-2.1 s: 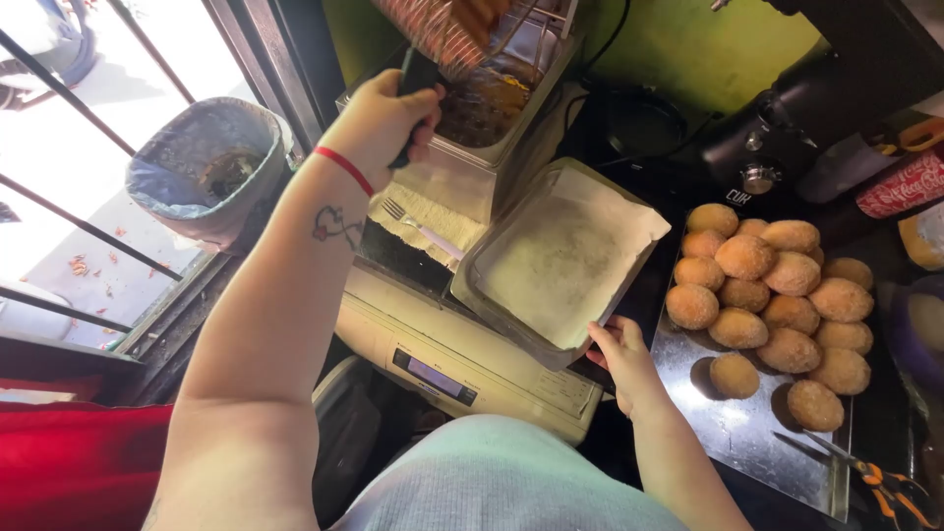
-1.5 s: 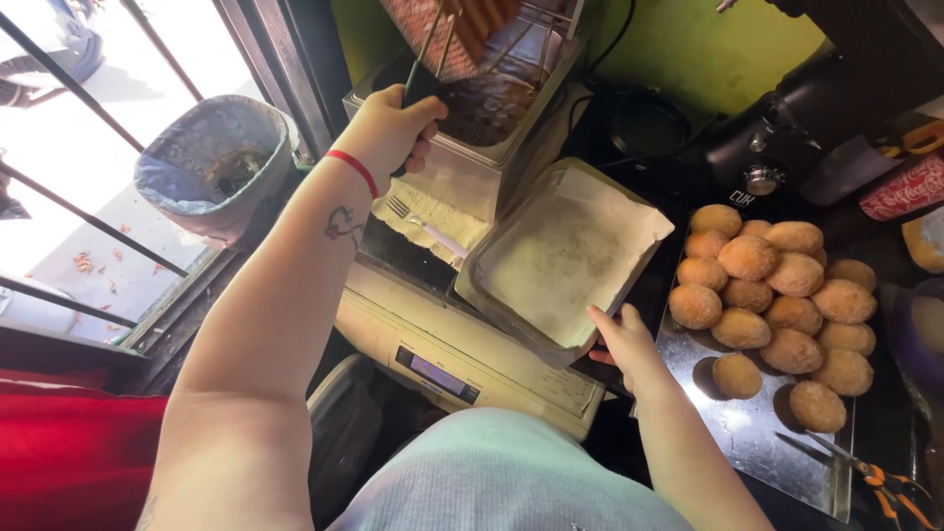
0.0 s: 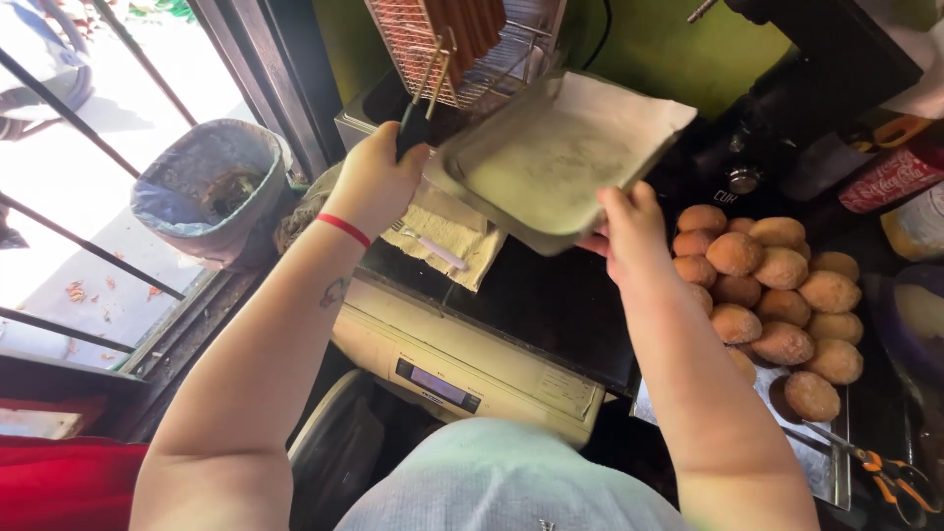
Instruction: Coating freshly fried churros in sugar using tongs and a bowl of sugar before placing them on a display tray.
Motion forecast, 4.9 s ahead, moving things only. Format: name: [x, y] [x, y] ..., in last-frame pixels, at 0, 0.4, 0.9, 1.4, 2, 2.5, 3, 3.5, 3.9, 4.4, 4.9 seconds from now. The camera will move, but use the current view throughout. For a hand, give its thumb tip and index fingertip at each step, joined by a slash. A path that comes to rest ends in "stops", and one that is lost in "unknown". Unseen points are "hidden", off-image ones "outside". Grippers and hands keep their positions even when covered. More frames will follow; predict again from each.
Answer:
wire fryer basket: [440, 47] [485, 47] [497, 42] [530, 53] [473, 19] [418, 16] [411, 18] [443, 37] [447, 48] [461, 60] [460, 77]
paper-lined metal pan: [558, 159] [537, 130] [544, 127] [544, 130] [551, 130] [568, 156] [579, 204] [560, 272] stops
batch of fried churros: [466, 30] [466, 48] [533, 108] [545, 113] [534, 123] [553, 146] [572, 205] [554, 271] stops
left hand: [418, 148]/[409, 153] [437, 193]/[427, 192] [426, 205]/[420, 189] [449, 206]/[443, 192] [405, 178]/[396, 161] [386, 166]/[375, 146] [388, 129]/[372, 123] [398, 67]/[405, 89] [401, 47]/[415, 71] [394, 38]/[403, 63] [383, 14]/[412, 21]
right hand: [599, 187]/[611, 182] [565, 155]/[578, 149] [581, 169]/[589, 163] [574, 163]/[583, 158] [583, 179]/[591, 172] [608, 207]/[616, 198] [617, 244]/[626, 234] [604, 308]/[609, 311] [599, 317]/[603, 318] [598, 315]/[608, 328] [600, 326]/[603, 336]

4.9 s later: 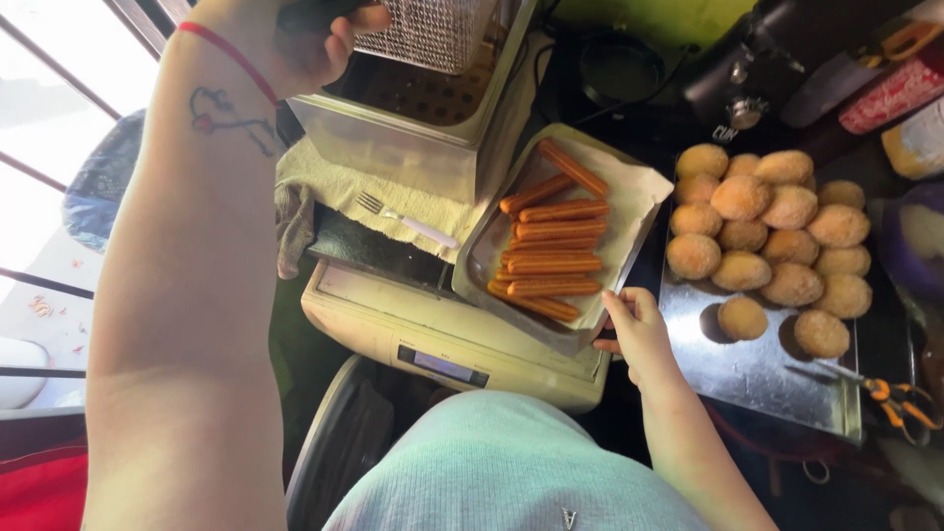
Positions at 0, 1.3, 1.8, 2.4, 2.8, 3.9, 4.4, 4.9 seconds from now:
paper-lined metal pan: [561, 236] [569, 222] [575, 221] [567, 255] [574, 266] [593, 279] [581, 277] [576, 266]
batch of fried churros: [553, 240] [562, 230] [570, 229] [561, 262] [572, 276] [590, 287] [577, 285] [570, 276]
gray-brown rag: [293, 226] [293, 226] [293, 226] [293, 204] [319, 229] [546, 178] [515, 264] [476, 285]
left hand: outside [483, 290]/[479, 297] [491, 287]/[477, 294] [314, 202]/[267, 169] [294, 212]/[286, 190] [537, 185]/[538, 167] [503, 278]/[501, 260] [455, 273]/[459, 264]
right hand: [608, 293]/[611, 301] [601, 337]/[598, 346] [607, 332]/[617, 348] [609, 371]/[619, 393] [617, 388]/[619, 404] [632, 394]/[627, 400] [631, 390]/[633, 405] [622, 379]/[627, 393]

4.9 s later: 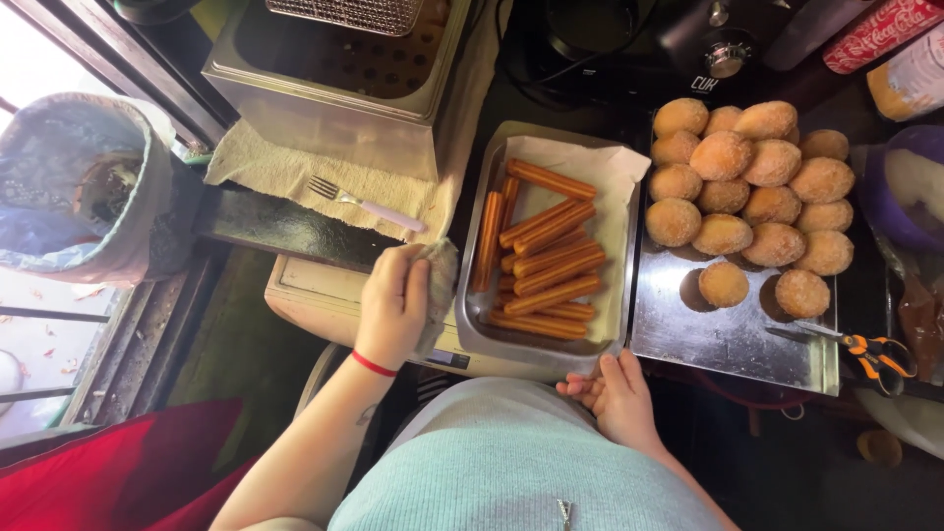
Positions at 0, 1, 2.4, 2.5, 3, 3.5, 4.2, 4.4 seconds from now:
paper-lined metal pan: [549, 248] [551, 197] stops
batch of fried churros: [543, 260] [542, 207] stops
orange-handled scissors: [855, 344] [855, 344] outside outside outside stops
purple bowl of sugar: [912, 187] [912, 187] [912, 187] [912, 187] [912, 187] [915, 190] outside outside
left hand: [419, 264]/[424, 254] [436, 251]/[428, 248] [743, 351]/[756, 343] [757, 367]/[766, 358] [845, 369]/[831, 356] [888, 202]/[848, 224] [913, 205]/[897, 201] [916, 243]/[898, 224]
right hand: [603, 356]/[609, 370] [607, 301]/[601, 307] outside outside outside outside outside outside

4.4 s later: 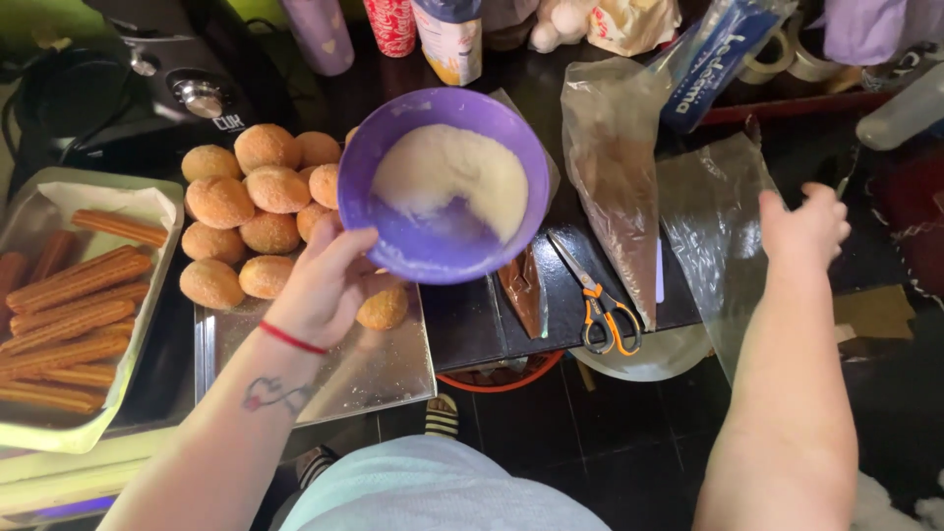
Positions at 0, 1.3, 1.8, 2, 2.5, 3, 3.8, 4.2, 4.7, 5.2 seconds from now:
purple bowl of sugar: [444, 184] [378, 307] [326, 323] [300, 384] [117, 469] outside [28, 491] [37, 497] [42, 506] [43, 507]
metal tongs: [838, 189] hidden hidden hidden [189, 264] [102, 268] [20, 447] [59, 442] [97, 467] [90, 466]
empty clear plastic piping bag: [717, 236] [711, 254] stops
ridged churro: hidden hidden hidden hidden outside outside outside outside outside [1, 492]
left hand: [380, 232]/[379, 213] [285, 300]/[302, 272] [226, 335]/[234, 291] [195, 389]/[208, 346] [34, 522]/[65, 457] outside outside outside/[6, 466] outside/[14, 467] outside/[17, 465]

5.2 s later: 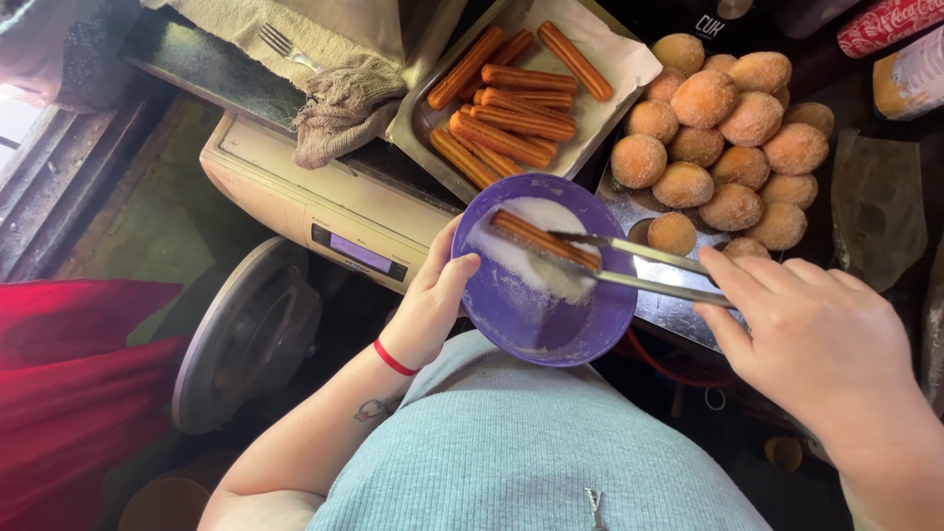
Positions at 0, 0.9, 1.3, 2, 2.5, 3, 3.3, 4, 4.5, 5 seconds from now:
purple bowl of sugar: [544, 270] [555, 276] [562, 281] [533, 259] [487, 215] [478, 224] [481, 230] [482, 208] [436, 211] [437, 232]
metal tongs: [649, 270] [673, 272] [676, 290] [839, 326] [746, 305] [769, 283] [747, 280] [740, 316] [720, 245] [624, 147]
round sugared doughnut: [671, 235] [671, 235] [671, 235] [671, 235] [671, 235] [671, 235] [673, 232] [716, 296] stops
ridged churro: [544, 242] [557, 245] [574, 251] [735, 269] [629, 260] [629, 260] [629, 260] [629, 260] [642, 205] [644, 204]
left hand: [468, 256]/[480, 217] [480, 257]/[492, 219] [492, 259]/[501, 221] [463, 244]/[476, 212] [407, 221]/[409, 170] [397, 229]/[402, 179] [403, 230]/[408, 182] [400, 207]/[408, 161] [352, 222]/[357, 171] [351, 238]/[358, 196]
right hand: [710, 305]/[712, 254] [739, 312]/[747, 253] [738, 323]/[744, 274] [874, 369]/[892, 326] [779, 346]/[796, 298] [812, 340]/[837, 293] [782, 333]/[808, 291] [775, 359]/[790, 314] [753, 281]/[767, 240] [671, 183]/[676, 134]

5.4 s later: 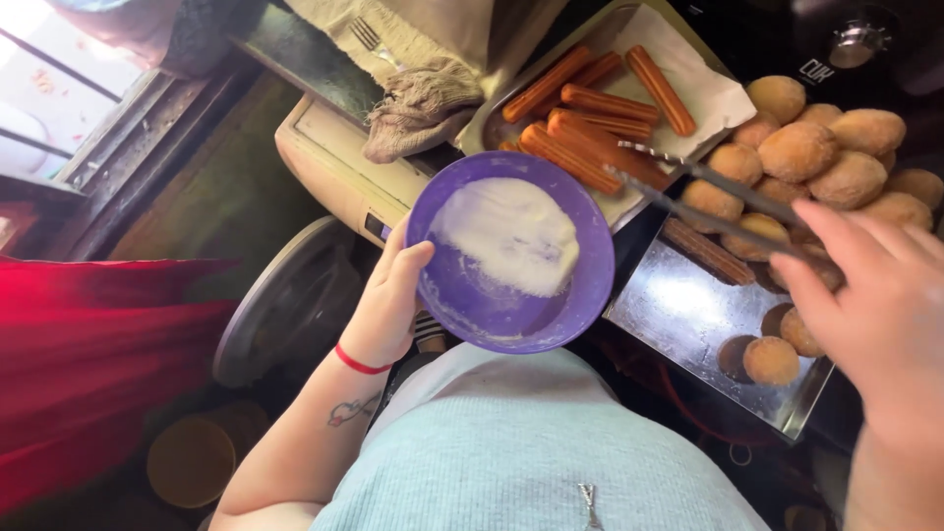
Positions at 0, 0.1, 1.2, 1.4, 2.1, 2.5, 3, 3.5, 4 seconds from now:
purple bowl of sugar: [509, 252] [514, 252] [557, 291] [563, 298] [592, 314] [588, 305] [588, 310] [556, 297] [573, 297]
metal tongs: [715, 202] [713, 228] [717, 293] [694, 312] [725, 336] [831, 345] [778, 279] [681, 197] [693, 323]
ridged churro: [605, 150] [587, 170] [566, 255] [569, 263] [602, 275] [716, 271] [700, 262] stops
ridged churro: [568, 159] [568, 159] [568, 159] [568, 159] [568, 159] [568, 159] [568, 159] [577, 154] [561, 277]
left hand: [426, 241]/[440, 201] [432, 242]/[444, 200] [477, 270]/[493, 230] [483, 276]/[498, 235] [518, 280]/[533, 244] [520, 278]/[530, 238] [519, 281]/[526, 243] [479, 275]/[490, 237] [498, 270]/[513, 231]
right hand: [782, 248]/[802, 204] [771, 275]/[786, 229] [770, 341]/[791, 288] [750, 350]/[758, 301] [785, 380]/[794, 334] [886, 393]/[903, 351] [831, 333]/[856, 281] [720, 235]/[731, 191] [763, 368]/[768, 314]

